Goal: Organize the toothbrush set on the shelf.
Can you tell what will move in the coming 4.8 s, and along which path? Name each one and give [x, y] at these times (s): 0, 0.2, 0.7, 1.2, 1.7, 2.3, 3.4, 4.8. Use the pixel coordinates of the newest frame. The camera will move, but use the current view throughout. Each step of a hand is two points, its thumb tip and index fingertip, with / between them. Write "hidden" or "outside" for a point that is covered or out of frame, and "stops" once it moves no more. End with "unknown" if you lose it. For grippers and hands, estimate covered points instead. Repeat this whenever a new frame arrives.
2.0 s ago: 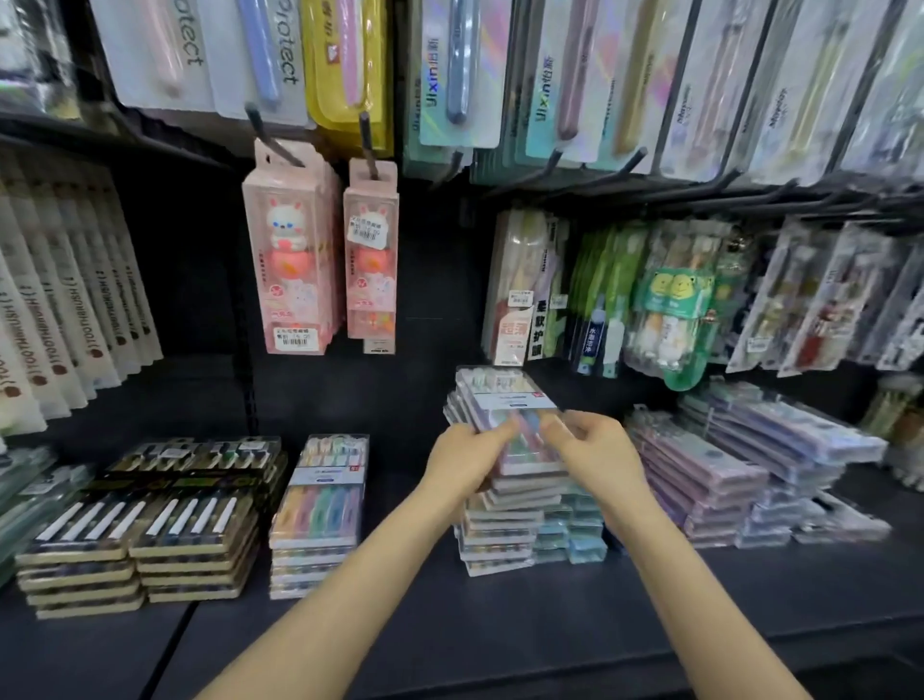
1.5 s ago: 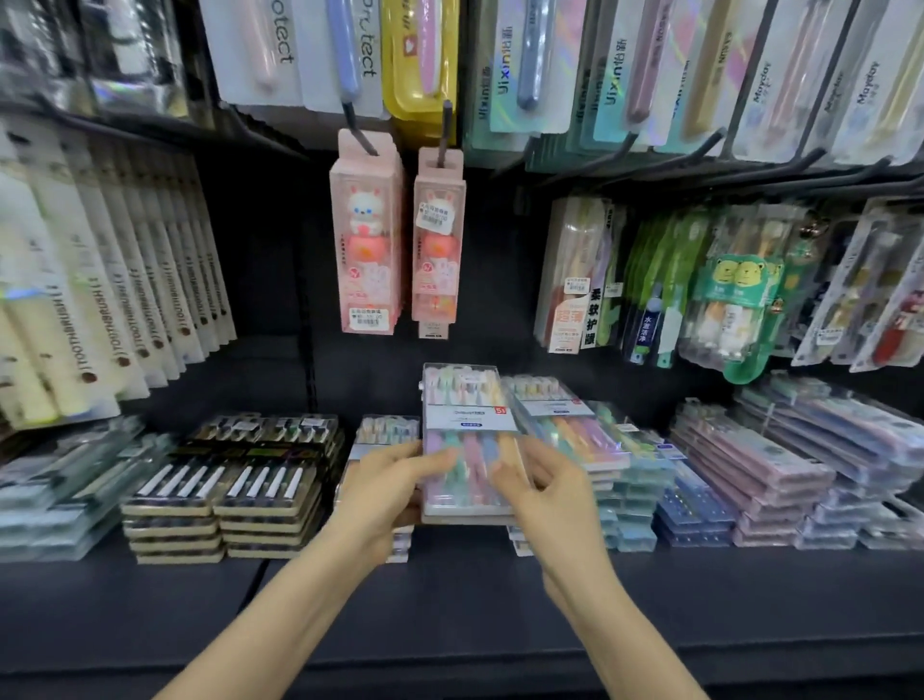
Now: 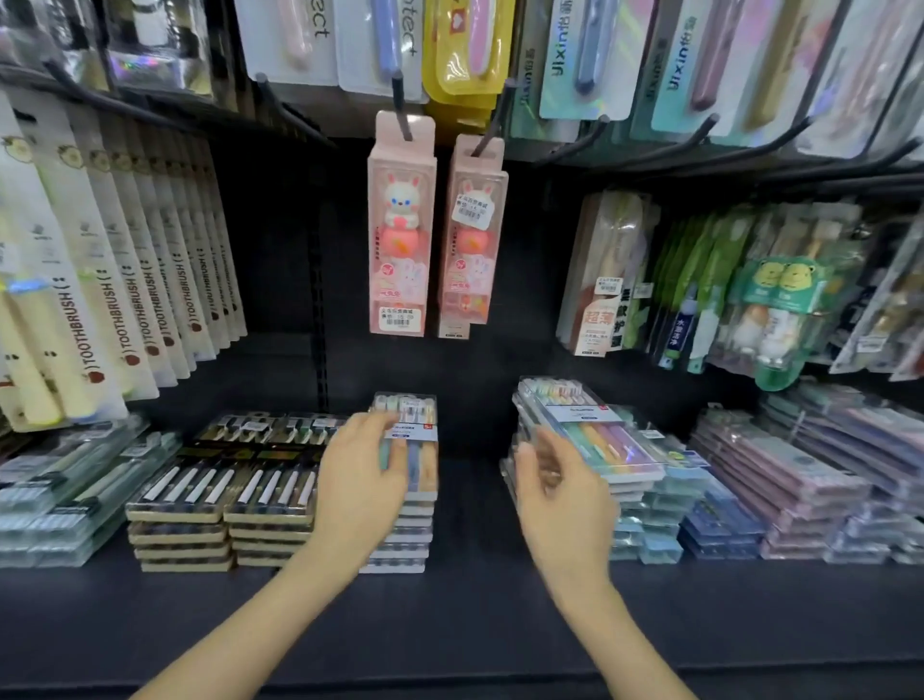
rainbow toothbrush pack: [589, 430] [589, 430] [583, 428] [421, 423] [400, 431] stops
stack of rainbow toothbrush packs: [577, 488] [577, 488] [577, 488] [577, 488] [577, 488] [577, 488] [627, 455] [623, 532]
left hand: [396, 436]/[401, 411] [508, 455]/[510, 440] [546, 417]/[529, 409] [378, 416]/[381, 406] [369, 429]/[380, 419] [505, 474]/[502, 467] [578, 462]/[577, 476] [591, 610]/[544, 483]
right hand: [526, 436]/[533, 422] [637, 430]/[658, 421] [605, 424]/[600, 426] [444, 421]/[447, 452] [403, 439]/[420, 412] [612, 463]/[623, 447] [607, 467]/[606, 479] [582, 609]/[577, 511]

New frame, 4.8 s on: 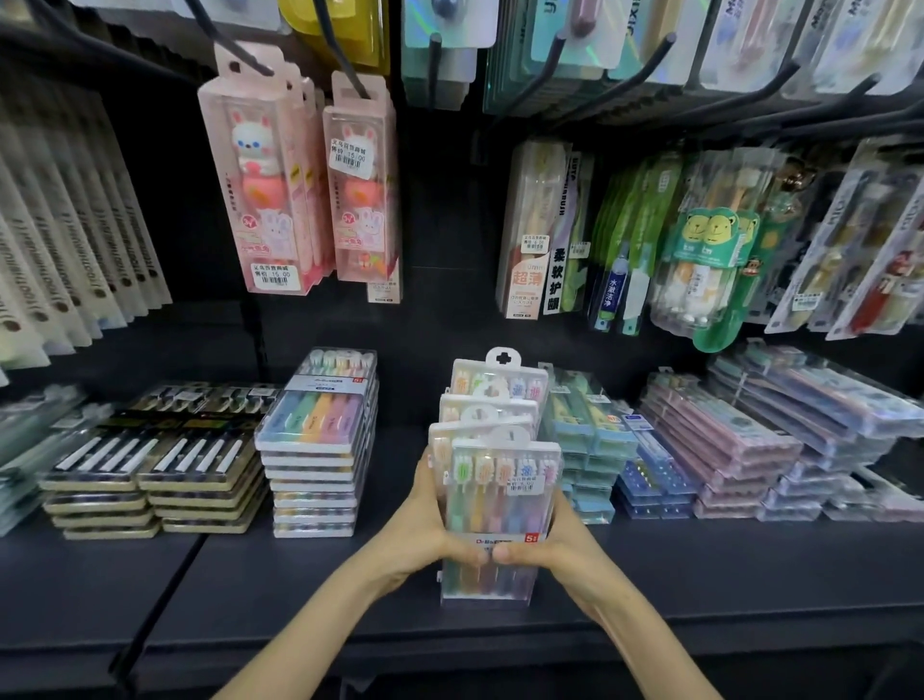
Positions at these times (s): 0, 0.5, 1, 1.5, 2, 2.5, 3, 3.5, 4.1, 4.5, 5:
stack of rainbow toothbrush packs: [494, 491] [504, 506] [442, 551] [422, 544] [412, 528] [396, 468] [394, 459] stops
small bundle of rainbow toothbrush packs: [475, 476] [475, 476] [475, 476] [475, 476] [475, 476] [475, 476] [475, 476] [470, 447] [477, 485] [492, 527] [509, 494]
left hand: [491, 569]/[464, 447] [519, 560]/[460, 436] [453, 501]/[454, 500] [420, 483]/[423, 499] [361, 508]/[410, 527] [245, 468]/[270, 450] [248, 465]/[266, 457] [417, 510]/[422, 486] [435, 526]/[430, 508] [486, 531]/[500, 523] [510, 489]/[484, 449]
right hand: [484, 568]/[499, 474] [494, 543]/[499, 468] [431, 479]/[443, 489] [443, 507]/[436, 503] [402, 622]/[442, 504] [387, 534]/[431, 455] [416, 522]/[451, 453] [454, 493]/[517, 463] [472, 554]/[519, 506] [531, 527]/[514, 542] [525, 563]/[533, 511]

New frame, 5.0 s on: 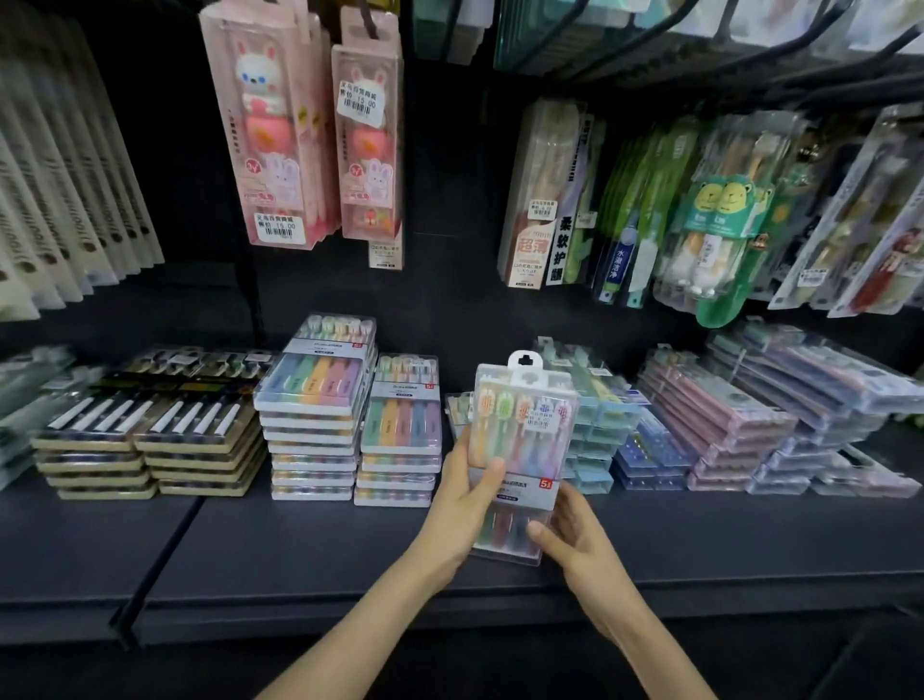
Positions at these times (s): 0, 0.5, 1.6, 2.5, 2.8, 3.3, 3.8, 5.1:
small bundle of rainbow toothbrush packs: [517, 455] [505, 437] [403, 385] [401, 375] [410, 410] stops
rainbow toothbrush pack: [459, 411] [459, 411] [459, 411] [459, 411] [467, 430] [478, 453] [430, 362] [405, 363]
left hand: [513, 454]/[486, 417] [471, 454]/[466, 413] [312, 403]/[316, 378] [383, 454]/[381, 404] [389, 439]/[380, 393] [360, 461]/[351, 429] [342, 421]/[328, 392] [552, 360]/[538, 364]
right hand: [524, 527]/[532, 479] [518, 487]/[508, 470] [421, 388]/[430, 396] [425, 392]/[427, 390] [486, 443]/[491, 458] [478, 482]/[495, 489] [434, 386]/[452, 379] [607, 379]/[622, 374]

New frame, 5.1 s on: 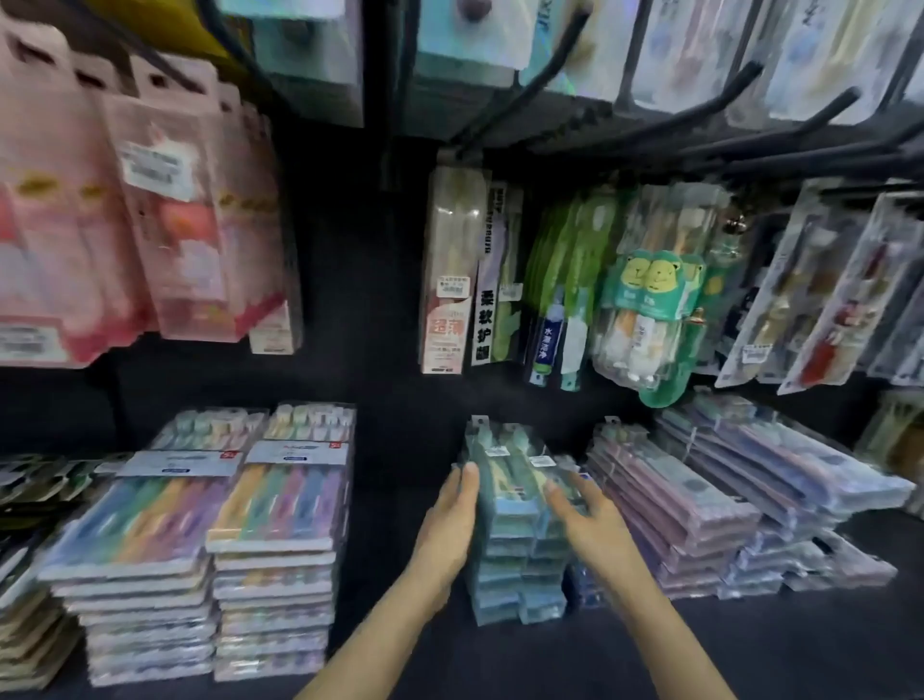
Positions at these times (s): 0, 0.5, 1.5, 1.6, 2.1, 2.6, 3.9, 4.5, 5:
stack of teal toothbrush boxes: [515, 517] [513, 514] [429, 524] [427, 524] [425, 524] [422, 518] [408, 522] stops
stack of blue toothbrush packs: [582, 574] [582, 574] [582, 574] [582, 574] [582, 574] [582, 574] [593, 527] [582, 524] [528, 525]
left hand: [478, 460]/[468, 457] [507, 470]/[485, 475] [404, 492]/[443, 513] [390, 491]/[436, 508] [400, 638]/[366, 584] [403, 602]/[359, 534] [562, 525]/[577, 536] [554, 529]/[558, 521] [497, 530]/[508, 521]
right hand: [545, 477]/[566, 463] [550, 483]/[544, 491] [456, 496]/[433, 509] [458, 490]/[432, 506] [471, 608]/[488, 538] [433, 617]/[451, 523] [607, 547]/[624, 544] [598, 539]/[586, 524] [553, 540]/[526, 525]

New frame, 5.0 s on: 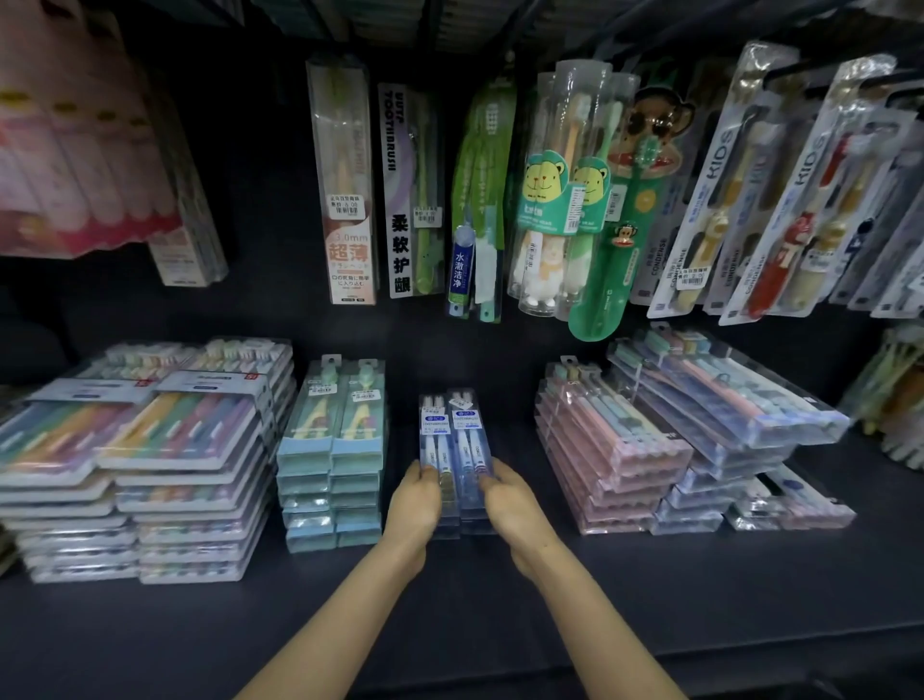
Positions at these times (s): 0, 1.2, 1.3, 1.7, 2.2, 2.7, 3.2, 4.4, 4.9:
stack of pink toothbrush packs: [609, 447] [609, 447] [609, 447] [609, 447] [625, 448] [607, 444] [577, 446] [553, 448] [543, 449]
left hand: [428, 463]/[444, 457] [615, 443]/[588, 401] [633, 435]/[599, 397] [628, 426]/[582, 396] [633, 433]/[640, 473] [620, 433]/[618, 455] [587, 422]/[549, 413] [546, 426]/[554, 433] [512, 380]/[546, 405]
right hand: [480, 474]/[456, 460] [841, 406]/[880, 405] [823, 388]/[854, 383] [828, 371]/[803, 389] [700, 538]/[683, 519] [653, 566]/[647, 499] [641, 457]/[611, 442] [615, 439]/[564, 453] [580, 402]/[551, 399]

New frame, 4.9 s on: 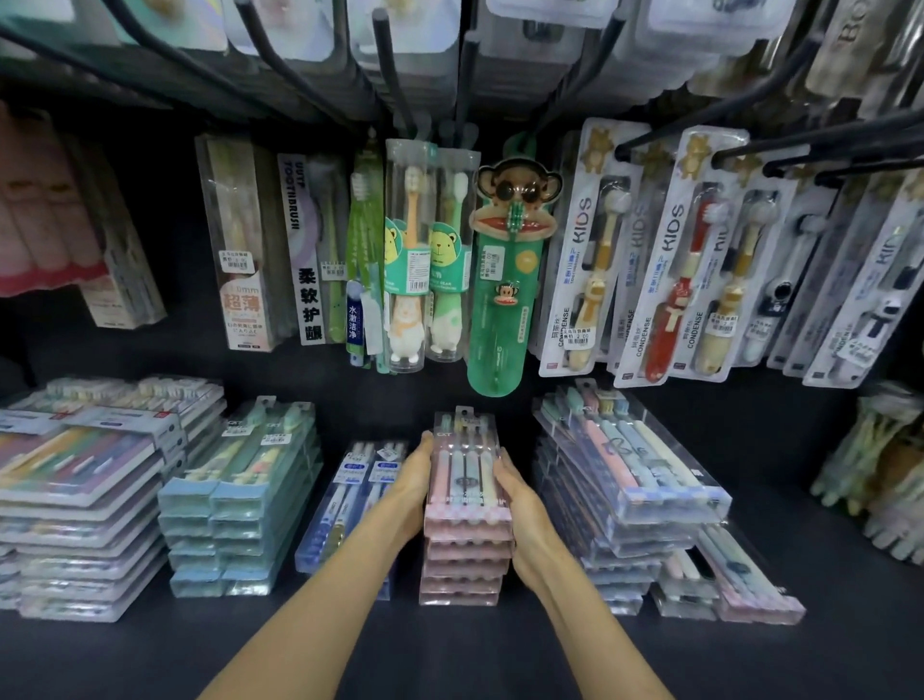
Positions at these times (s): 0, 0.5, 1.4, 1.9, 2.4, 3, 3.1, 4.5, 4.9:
bundle of lavender toothbrush packs: [635, 459] [635, 459] [635, 459] [624, 468] [672, 667] [592, 611] [602, 617] [686, 645] [712, 646]
left hand: [431, 430]/[468, 459] [427, 457]/[471, 485] [585, 425]/[558, 430] [622, 456]/[625, 463] [694, 672]/[657, 597] outside/[575, 553] outside/[582, 556] outside/[634, 564] [778, 685]/[659, 546]
right hand: [491, 458]/[468, 453] [511, 468]/[457, 490] [717, 441]/[699, 445] [646, 461]/[626, 465] [702, 661]/[672, 580] [602, 696]/[605, 560] [609, 694]/[606, 558] [785, 620]/[764, 522] [708, 689]/[698, 565]

